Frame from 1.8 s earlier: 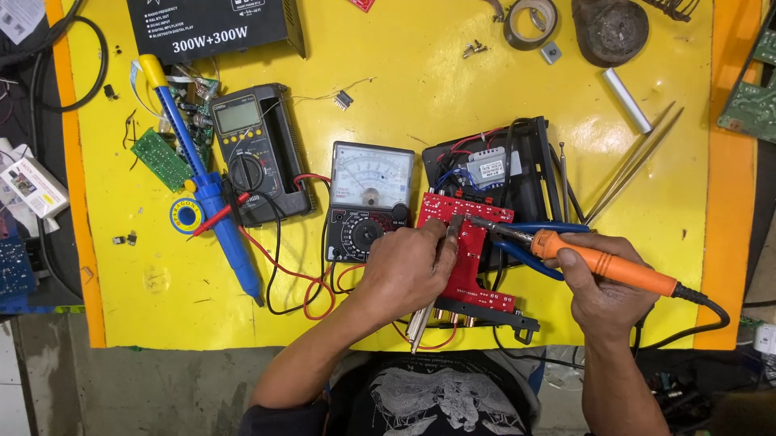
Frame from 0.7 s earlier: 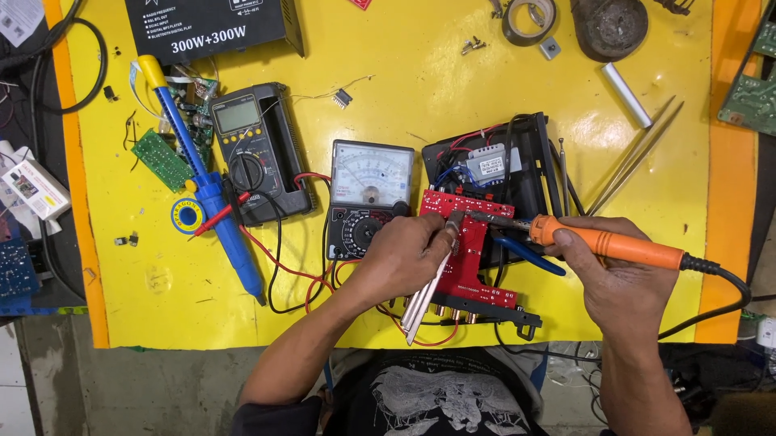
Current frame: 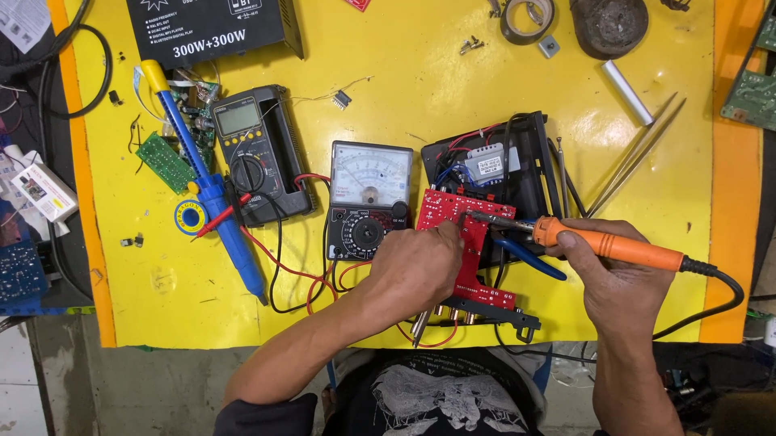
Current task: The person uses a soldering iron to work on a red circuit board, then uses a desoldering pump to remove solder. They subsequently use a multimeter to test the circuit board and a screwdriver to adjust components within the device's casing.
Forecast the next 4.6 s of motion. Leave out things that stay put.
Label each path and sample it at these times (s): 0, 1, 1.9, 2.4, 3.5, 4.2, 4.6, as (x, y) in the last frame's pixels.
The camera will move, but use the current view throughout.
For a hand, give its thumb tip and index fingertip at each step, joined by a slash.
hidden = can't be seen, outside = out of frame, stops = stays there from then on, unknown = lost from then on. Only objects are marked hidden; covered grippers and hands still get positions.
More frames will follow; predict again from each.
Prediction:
orange soldering iron: (584, 241) (602, 252) (584, 248) (586, 238) (587, 241) stops
metal utility knife: (428, 305) (415, 284) (431, 288) (431, 289) (432, 304) (423, 321) (426, 312)
left hand: (459, 244)/(445, 252) (443, 227)/(437, 237) (453, 230)/(447, 237) (456, 231)/(449, 235) (456, 238)/(449, 252) (445, 246)/(448, 253) (448, 240)/(449, 247)
right hand: (565, 234)/(571, 228) (584, 242)/(591, 235) (567, 239)/(575, 231) (566, 231)/(571, 225) (567, 233)/(575, 224) stops

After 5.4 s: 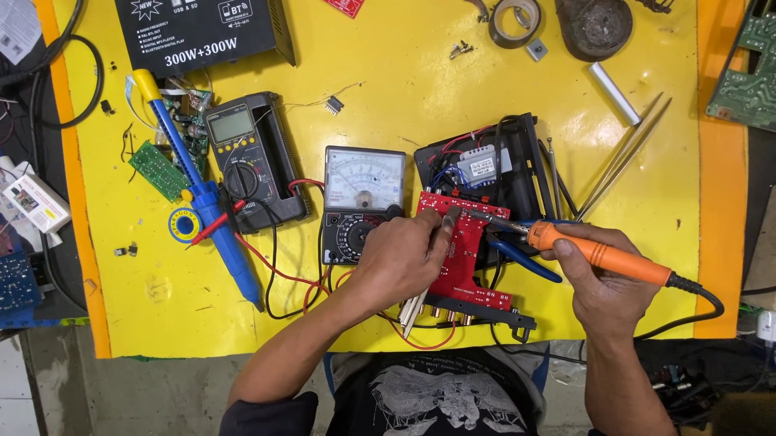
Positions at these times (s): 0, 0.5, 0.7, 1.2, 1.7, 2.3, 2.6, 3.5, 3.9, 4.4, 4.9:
orange soldering iron: (580, 248) (577, 244) (578, 241) (578, 239) (578, 240) (580, 240) (581, 240) (502, 306) (505, 301) (511, 280) (513, 284)
metal utility knife: (421, 291) (422, 289) (422, 288) (426, 281) (426, 299) (424, 310) (428, 325) (324, 258) (332, 299) stops
large red circuit board: (462, 251) (462, 251) (462, 251) (462, 251) (462, 251) (462, 251) (462, 251) (462, 251) (446, 247) (444, 235) (445, 244)
left hand: (448, 227)/(441, 236) (450, 230)/(442, 238) (448, 228)/(441, 235) (449, 229)/(447, 236) (452, 239)/(441, 253) (438, 249)/(447, 247) (446, 245)/(450, 247) (346, 234)/(316, 214) (417, 271)/(407, 239) (417, 264)/(408, 228) (413, 277)/(410, 239)
right hand: (560, 243)/(566, 229) (556, 240)/(565, 225) (557, 233)/(563, 224) (557, 234)/(566, 222) (557, 235)/(565, 222) (559, 234)/(568, 223) (559, 234)/(567, 225) (484, 328)/(492, 313) (503, 321)/(495, 314) (493, 302)/(500, 296) (493, 301)/(502, 301)

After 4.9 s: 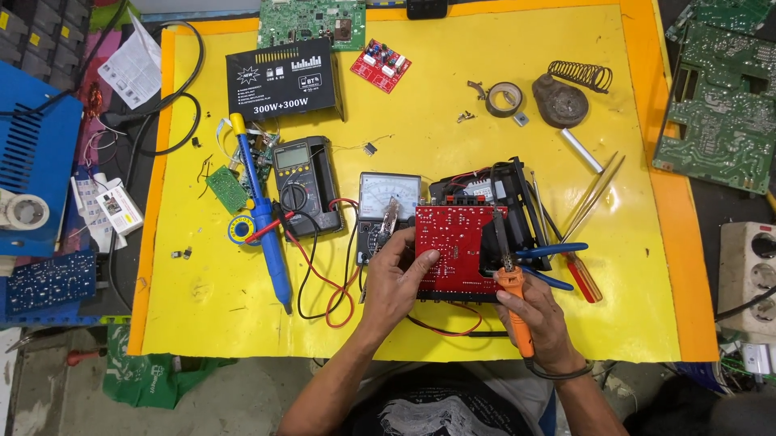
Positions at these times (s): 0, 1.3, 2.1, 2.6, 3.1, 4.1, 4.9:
orange soldering iron: (512, 285) (556, 281) (583, 271) (500, 234) (525, 271) (516, 265) (525, 269)
large red circuit board: (455, 251) (464, 231) stops
thin solder wire: (360, 147) (360, 147) hidden hidden hidden (453, 204) (451, 197)
left hand: (432, 252)/(429, 232) (240, 192)/(225, 187) (342, 149)/(351, 151) (442, 249)/(446, 241) (440, 210)/(434, 208) (440, 206)/(436, 206) (435, 205)/(434, 199)
right hand: (496, 306)/(503, 293) (523, 309)/(547, 294) (562, 298)/(582, 281) (475, 265)/(490, 245) (523, 277)/(527, 268) (515, 272)/(520, 264) (524, 275)/(531, 264)

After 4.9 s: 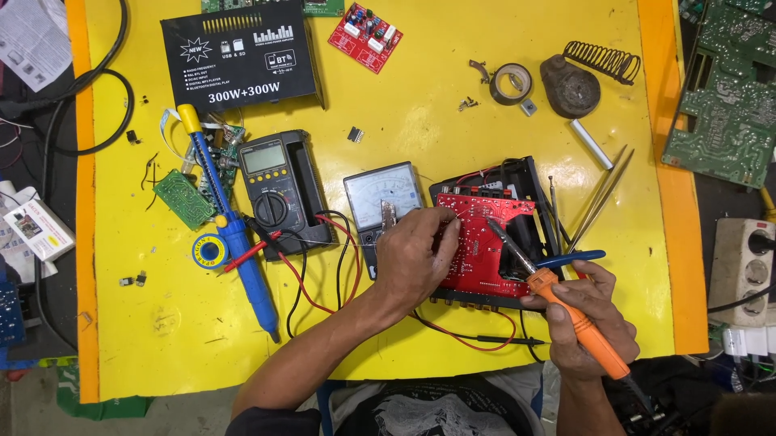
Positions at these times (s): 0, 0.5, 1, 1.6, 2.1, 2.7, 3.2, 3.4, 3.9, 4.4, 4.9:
thin solder wire: (467, 211) (467, 215) (466, 215) (466, 215) (466, 215) (467, 215) (371, 243) (370, 243) (365, 241) stops

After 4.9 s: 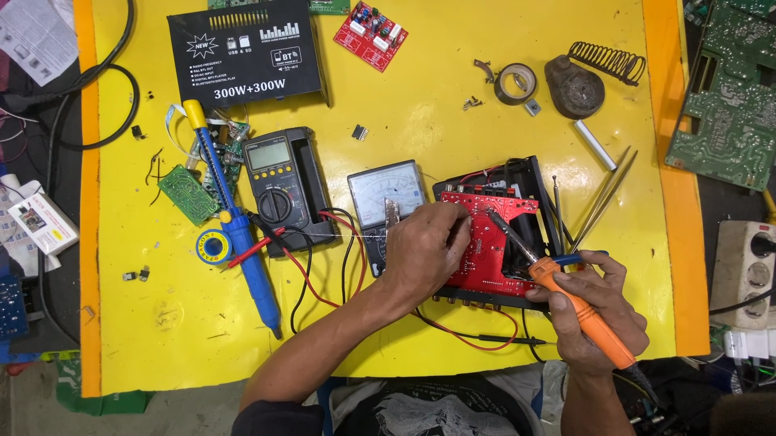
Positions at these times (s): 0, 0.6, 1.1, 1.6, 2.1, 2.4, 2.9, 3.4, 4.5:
orange soldering iron: (557, 285) (565, 286) (560, 283) (559, 282) (559, 281) (560, 283) (546, 284) (532, 286) (529, 304)
metal utility knife: (392, 213) (392, 213) (392, 213) (392, 213) (392, 213) (392, 213) (392, 213) (400, 251) hidden
large red circuit board: (481, 243) (481, 243) (481, 243) (481, 243) (481, 243) (481, 243) (481, 243) (481, 243) (471, 260)
left hand: (466, 221)/(463, 215) (463, 217)/(462, 210) (465, 219)/(466, 211) (465, 216)/(465, 210) (465, 218)/(466, 212) (468, 218)/(468, 212) (356, 231)/(353, 226) (404, 254)/(398, 228) (484, 239)/(497, 207)
right hand: (557, 293)/(563, 281) (565, 295)/(571, 280) (561, 291)/(567, 278) (560, 290)/(566, 277) (560, 289)/(564, 277) (561, 290)/(563, 278) (502, 314)/(539, 294) (497, 304)/(522, 290) (488, 315)/(519, 320)

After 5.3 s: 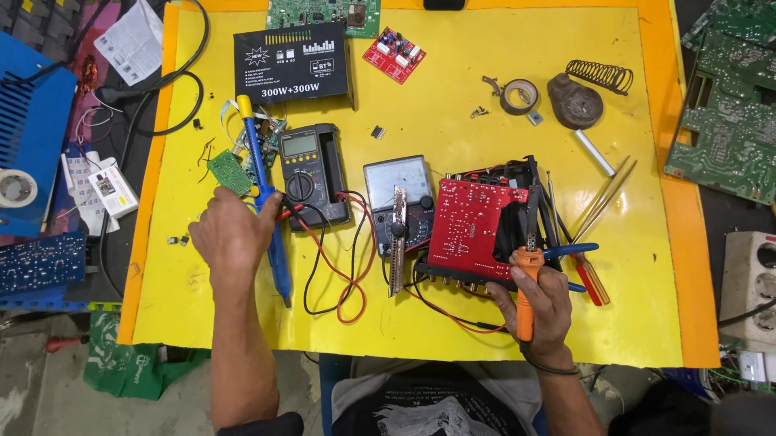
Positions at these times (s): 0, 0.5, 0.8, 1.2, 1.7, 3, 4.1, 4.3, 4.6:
orange soldering iron: (527, 265) (530, 264) (533, 264) (531, 261) (524, 260) (616, 212) (579, 213) stops
blue and yellow desoldering pump: (267, 200) (267, 200) (267, 200) (267, 197) (201, 114) (432, 254) (364, 184) (357, 181) (365, 171)
left hand: (278, 195)/(232, 205) (281, 226)/(237, 203) (318, 245)/(287, 245) (267, 194)/(243, 200) (202, 105)/(211, 101) (419, 258)/(430, 231) (353, 179)/(377, 142) (348, 177)/(374, 138) (357, 167)/(380, 129)
right hand: (491, 286)/(518, 273) (495, 294)/(522, 272) (499, 295)/(523, 272) (499, 292)/(522, 270) (492, 289)/(516, 269) (634, 246)/(633, 214) (582, 211)/(578, 201) stops

